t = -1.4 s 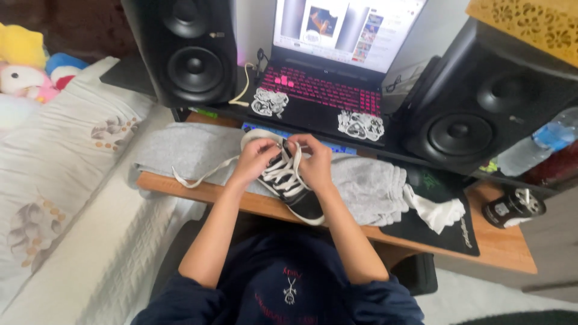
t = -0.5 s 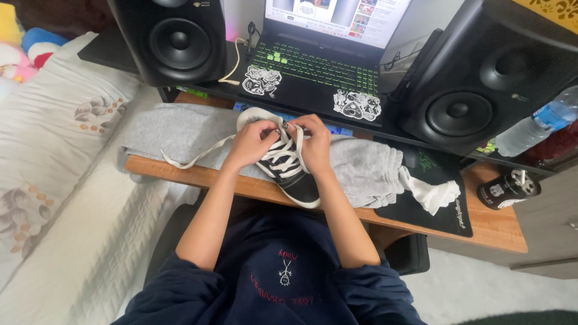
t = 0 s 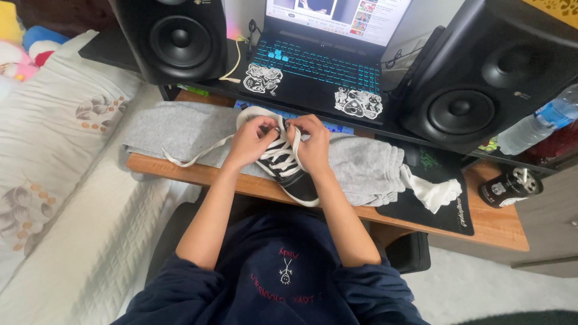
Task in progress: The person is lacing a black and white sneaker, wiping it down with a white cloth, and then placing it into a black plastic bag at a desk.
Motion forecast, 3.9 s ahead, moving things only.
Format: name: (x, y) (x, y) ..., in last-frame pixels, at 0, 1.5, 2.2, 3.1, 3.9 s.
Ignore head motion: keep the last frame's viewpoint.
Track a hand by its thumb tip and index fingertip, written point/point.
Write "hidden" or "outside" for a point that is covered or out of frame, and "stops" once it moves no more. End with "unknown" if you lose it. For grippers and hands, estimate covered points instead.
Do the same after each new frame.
right hand: (288, 125)/(287, 123) (302, 123)/(299, 121) (300, 124)/(297, 121) (294, 124)/(294, 118) (286, 129)/(290, 122)

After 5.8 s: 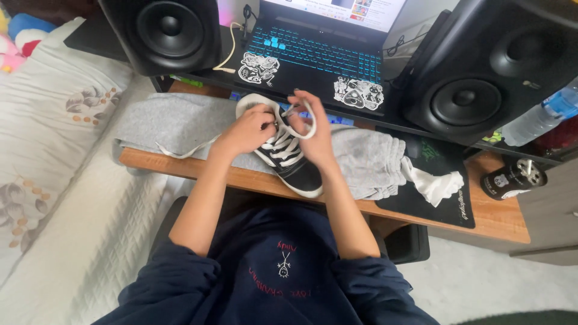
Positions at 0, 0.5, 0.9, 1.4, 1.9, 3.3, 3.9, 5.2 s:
left hand: (276, 126)/(274, 129) (265, 107)/(276, 104) (224, 93)/(227, 97) (144, 90)/(149, 109) (227, 102)/(230, 106) (243, 135)/(239, 130) (242, 140)/(239, 146) (218, 124)/(225, 118)
right hand: (289, 116)/(296, 92) (287, 121)/(294, 103) (289, 122)/(297, 102) (293, 121)/(294, 108) (298, 118)/(295, 113) (276, 136)/(273, 118) (269, 141)/(268, 137) (286, 164)/(272, 149)

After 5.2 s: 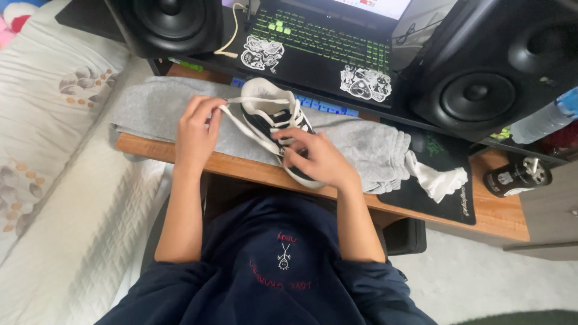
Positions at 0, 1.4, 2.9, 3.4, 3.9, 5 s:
left hand: (218, 110)/(225, 104) (253, 120)/(244, 129) (259, 120)/(256, 116) (257, 120)/(256, 109) (254, 120)/(253, 115) (243, 106)/(256, 113)
right hand: (288, 155)/(274, 138) (264, 127)/(265, 113) (275, 119)/(260, 109) (269, 115)/(260, 111) (261, 114)/(260, 115) (275, 95)/(272, 94)

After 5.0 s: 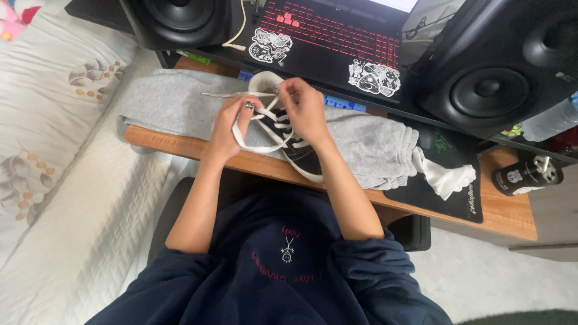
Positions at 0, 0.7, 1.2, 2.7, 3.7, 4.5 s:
black and white sneaker with white laces: (287, 129) (290, 131) (293, 128) (296, 130) stops
left hand: (250, 101)/(263, 108) (248, 109)/(260, 110) (260, 114)/(262, 107) (292, 97)/(287, 96) (290, 106)/(287, 98) (296, 115)/(295, 112)
right hand: (281, 91)/(279, 89) (285, 108)/(282, 104) (316, 78)/(311, 76) (315, 77)/(312, 73) (300, 85)/(298, 85) (303, 83)/(300, 83)

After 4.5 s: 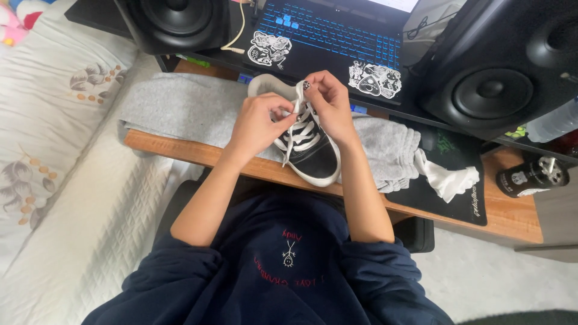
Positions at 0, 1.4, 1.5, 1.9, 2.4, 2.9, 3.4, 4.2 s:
left hand: (296, 116)/(294, 113) (244, 102)/(244, 102) (249, 113)/(244, 114) (265, 105)/(271, 113) (281, 99)/(285, 96) (284, 102)/(275, 92) (292, 104)/(296, 104) (291, 108)/(288, 111)
right hand: (303, 84)/(300, 84) (327, 98)/(324, 99) (328, 98)/(325, 100) (316, 100)/(314, 113) (308, 97)/(301, 90) (296, 98)/(309, 88) (299, 110)/(286, 98) (303, 94)/(294, 92)

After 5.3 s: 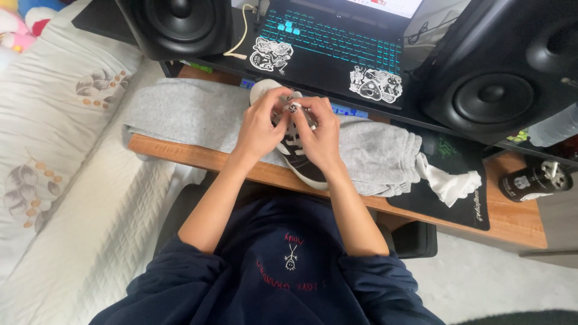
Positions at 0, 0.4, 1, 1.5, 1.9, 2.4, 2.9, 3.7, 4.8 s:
black and white sneaker with white laces: (292, 137) (292, 137) (293, 137) (293, 136) (295, 135) (295, 134) (292, 132) (303, 132) (299, 137)
white cloth: (451, 184) (451, 184) (451, 184) (451, 184) (451, 184) (451, 184) (451, 184) (451, 184) (445, 173)
left hand: (293, 111)/(293, 93) (292, 113)/(293, 107) (290, 116)/(288, 107) (271, 99)/(271, 93) (258, 98)/(259, 100) (260, 98)/(257, 98) (288, 92)/(273, 100) (299, 133)/(288, 121) (292, 128)/(277, 118)
right hand: (296, 108)/(292, 104) (301, 105)/(295, 101) (304, 108)/(302, 102) (309, 116)/(311, 112) (314, 112)/(315, 110) (315, 107)/(314, 103) (300, 182)/(329, 137) (329, 176)/(340, 126) (441, 185)/(458, 172)

